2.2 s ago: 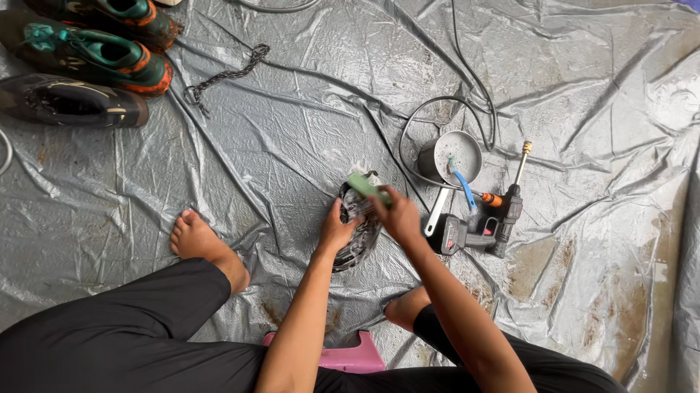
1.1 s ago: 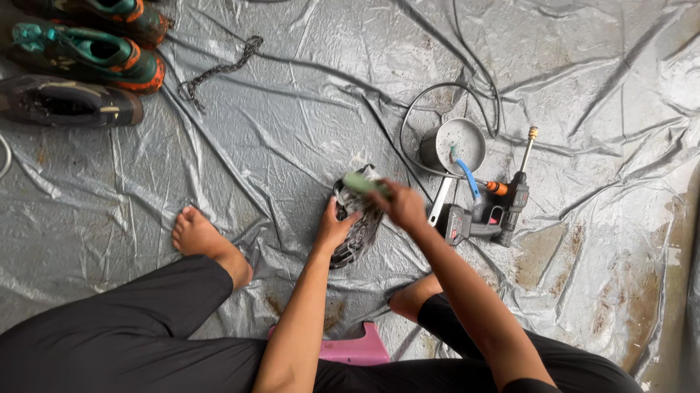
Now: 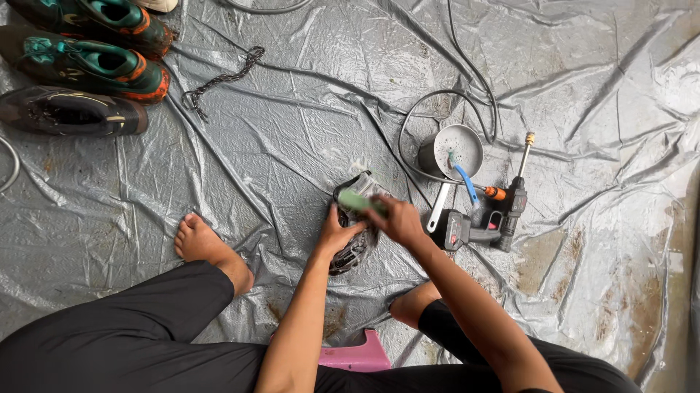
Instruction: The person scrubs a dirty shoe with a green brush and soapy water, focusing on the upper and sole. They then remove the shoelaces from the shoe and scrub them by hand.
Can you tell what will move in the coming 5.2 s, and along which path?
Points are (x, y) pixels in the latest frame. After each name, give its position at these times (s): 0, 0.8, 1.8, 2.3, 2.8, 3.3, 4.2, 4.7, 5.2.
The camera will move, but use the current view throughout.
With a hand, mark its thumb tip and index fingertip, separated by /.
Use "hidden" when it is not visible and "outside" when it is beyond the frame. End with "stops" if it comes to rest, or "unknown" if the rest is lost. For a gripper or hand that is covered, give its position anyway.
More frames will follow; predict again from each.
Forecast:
soapy black shoe: (354, 224) (362, 229) (378, 212) (376, 187) (364, 191) (363, 186) (373, 204) (371, 205) (365, 209)
green scrub brush: (360, 202) (370, 218) (379, 218) (353, 223) (397, 215) (360, 215) (388, 196) (345, 201) (350, 216)
left hand: (369, 223)/(335, 201) (362, 233)/(336, 202) (342, 206)/(342, 219) (335, 201)/(344, 205) (325, 204)/(343, 216) (334, 197)/(332, 207) (376, 228)/(368, 180) (330, 190)/(338, 186) (322, 188)/(330, 183)
right hand: (364, 212)/(369, 202) (375, 226)/(384, 215) (374, 232)/(384, 243) (356, 236)/(367, 240) (390, 223)/(397, 239) (358, 227)/(370, 235) (390, 208)/(390, 237) (350, 216)/(354, 248) (355, 233)/(352, 266)

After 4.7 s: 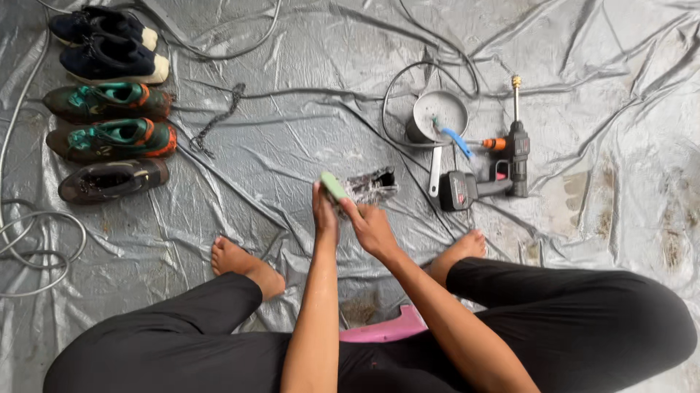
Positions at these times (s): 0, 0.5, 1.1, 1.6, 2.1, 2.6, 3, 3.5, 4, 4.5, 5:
soapy black shoe: (364, 188) (361, 193) (367, 198) (372, 199) (371, 204) (356, 205) (342, 209) (337, 221) (341, 222) (351, 203) (348, 200)
green scrub brush: (335, 189) (346, 203) (352, 184) (358, 201) (372, 195) (392, 200) (379, 208) (372, 210) (372, 210) (441, 126) (438, 129)
left hand: (323, 185)/(331, 180) (316, 185)/(322, 179) (330, 191)/(335, 186) (335, 183)/(331, 178) (358, 201)/(350, 189) (343, 187)/(331, 188) (317, 182)/(308, 189) (300, 191)/(300, 213) (307, 181)/(321, 204) (332, 193)/(337, 206) (365, 205)/(358, 218)
right hand: (342, 200)/(357, 230) (353, 216)/(361, 247) (352, 192)/(354, 227) (354, 210)/(368, 232) (362, 200)/(379, 221) (389, 206)/(406, 227) (386, 231)/(382, 211) (371, 224)/(388, 229) (369, 221)/(386, 233) (428, 130)/(450, 141) (433, 134)/(452, 136)

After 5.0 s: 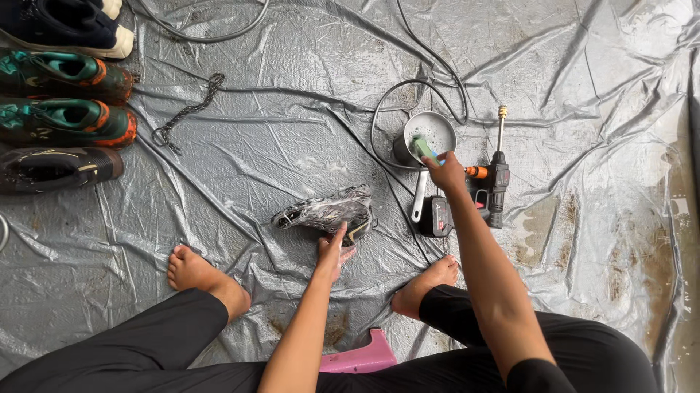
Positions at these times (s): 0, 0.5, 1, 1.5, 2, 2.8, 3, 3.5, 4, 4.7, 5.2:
soapy black shoe: (327, 214) (335, 199) (346, 191) (341, 183) (349, 189) (343, 181) (339, 186) (332, 180) (325, 199) (339, 202) (332, 203)
green scrub brush: (425, 152) (398, 186) (392, 191) (397, 167) (394, 151) (364, 155) (400, 132) (412, 134) (342, 185) (332, 222) (364, 198)
left hand: (345, 223)/(334, 233) (339, 212)/(335, 214) (340, 214)/(347, 217) (316, 186)/(307, 186) (363, 145)/(346, 150) (328, 136)/(325, 149) (323, 153)/(320, 158) (327, 168)/(311, 141) (348, 219)/(313, 191) (353, 230)/(316, 209) (349, 230)/(309, 206)
right hand: (421, 157)/(438, 160) (403, 196)/(403, 198) (388, 203)/(399, 195) (397, 176)/(399, 177) (391, 161)/(392, 157) (370, 160)/(365, 156) (399, 135)/(401, 129) (405, 141)/(410, 138) (341, 196)/(342, 179) (333, 233)/(336, 217) (358, 211)/(365, 197)

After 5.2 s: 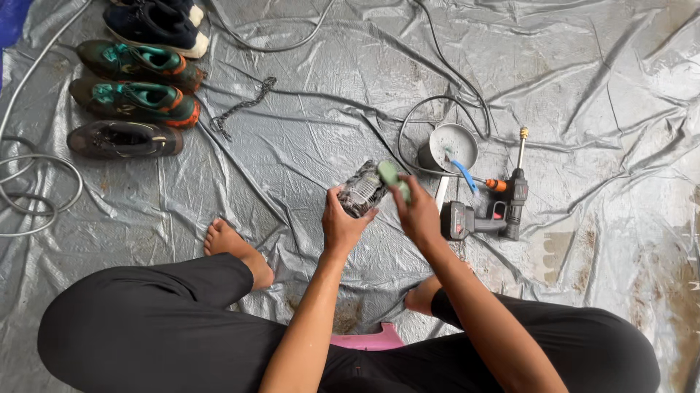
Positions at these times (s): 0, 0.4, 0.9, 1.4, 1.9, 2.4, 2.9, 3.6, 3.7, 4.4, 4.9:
soapy black shoe: (363, 189) (369, 184) (373, 191) (373, 186) (374, 194) (383, 200) (385, 207) (375, 190) (373, 195) (361, 196) (367, 190)
green scrub brush: (394, 180) (366, 200) (405, 174) (372, 201) (400, 175) (377, 198) (415, 189) (368, 198) (372, 194) (389, 188) (361, 205)
left hand: (377, 212)/(343, 188) (375, 213)/(348, 188) (373, 220)/(351, 189) (373, 216)/(351, 184) (376, 220)/(356, 186) (386, 226)/(371, 190) (397, 228)/(385, 192) (379, 215)/(356, 190) (378, 219)/(354, 194) (366, 219)/(343, 191) (367, 217)/(342, 188)
right hand: (387, 191)/(394, 180) (366, 210)/(368, 195) (399, 181)/(406, 174) (369, 212)/(374, 194) (394, 186)/(400, 177) (375, 208)/(381, 197) (405, 198)/(415, 193) (367, 212)/(372, 195) (370, 207)/(373, 193) (388, 201)/(396, 185) (358, 216)/(364, 200)

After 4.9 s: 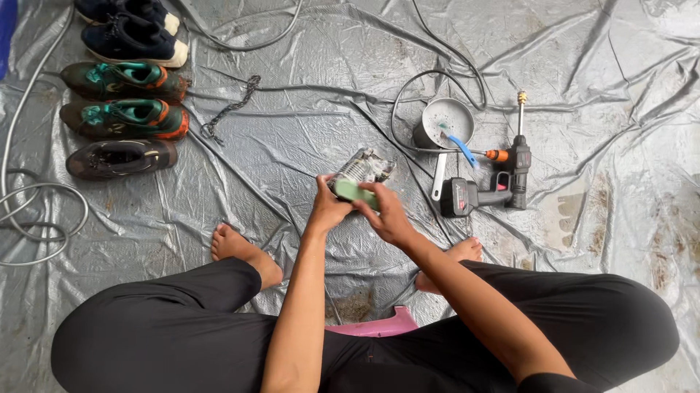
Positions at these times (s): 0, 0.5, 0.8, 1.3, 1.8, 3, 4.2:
soapy black shoe: (361, 177) (366, 178) (377, 183) (369, 185) (371, 186) (376, 186) (367, 167)
green scrub brush: (355, 193) (401, 160) (398, 160) (386, 170) (392, 164) (397, 166) (405, 139)
left hand: (363, 205)/(335, 178) (376, 205)/(343, 184) (385, 210)/(356, 183) (382, 209)/(351, 184) (380, 210)/(351, 185) (387, 211)/(359, 184) (388, 195)/(342, 167)
right hand: (354, 205)/(358, 187) (398, 168)/(405, 158) (393, 167)/(401, 155) (383, 179)/(389, 167) (390, 173)/(395, 164) (390, 177)/(397, 165) (407, 146)/(407, 142)

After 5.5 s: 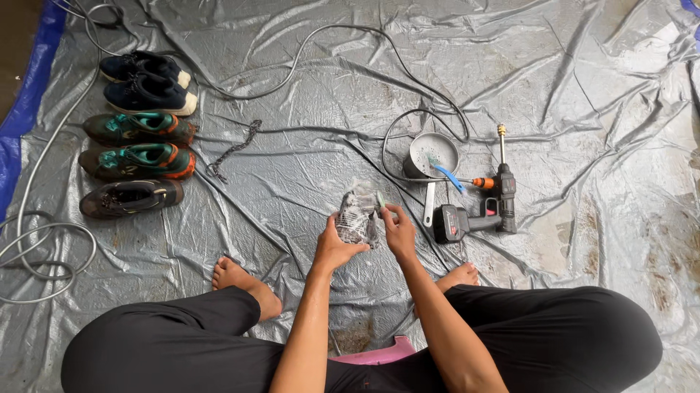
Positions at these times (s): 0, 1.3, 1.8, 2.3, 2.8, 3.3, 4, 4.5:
soapy black shoe: (358, 217) (349, 215) (348, 214) (349, 215) (342, 209) (343, 209) (341, 203) (350, 197)
green scrub brush: (382, 205) (369, 202) (368, 196) (371, 208) (360, 195) (361, 194) (362, 191) (432, 169)
left hand: (367, 249)/(338, 215) (364, 241)/(333, 216) (362, 241)/(334, 214) (360, 242)/(333, 214) (361, 232)/(333, 210) (358, 231)/(331, 208) (351, 223)/(327, 203) (367, 219)/(337, 195)
right hand: (382, 209)/(384, 207) (369, 210)/(373, 205) (367, 203)/(370, 198) (372, 206)/(372, 207) (358, 203)/(361, 200) (361, 202)/(363, 201) (362, 200)/(368, 198) (428, 176)/(435, 173)

